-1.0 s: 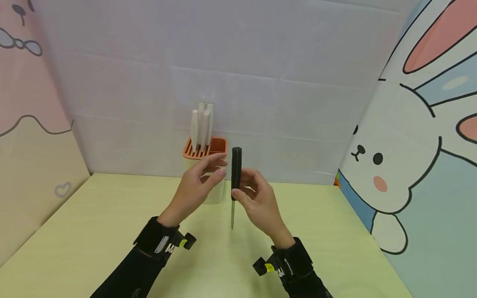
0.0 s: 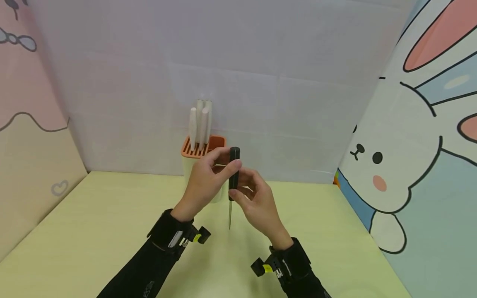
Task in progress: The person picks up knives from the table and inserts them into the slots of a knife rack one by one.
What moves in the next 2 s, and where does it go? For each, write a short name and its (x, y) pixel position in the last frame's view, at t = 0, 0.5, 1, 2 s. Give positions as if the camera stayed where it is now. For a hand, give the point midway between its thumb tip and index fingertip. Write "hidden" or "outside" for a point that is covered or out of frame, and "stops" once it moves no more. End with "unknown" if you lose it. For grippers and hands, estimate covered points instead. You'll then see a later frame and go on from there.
black-handled knife: (233, 186) (232, 186) (214, 160) (176, 99)
left hand: (237, 158) (237, 158) (219, 128) (179, 52)
right hand: (231, 183) (231, 182) (241, 174) (244, 173)

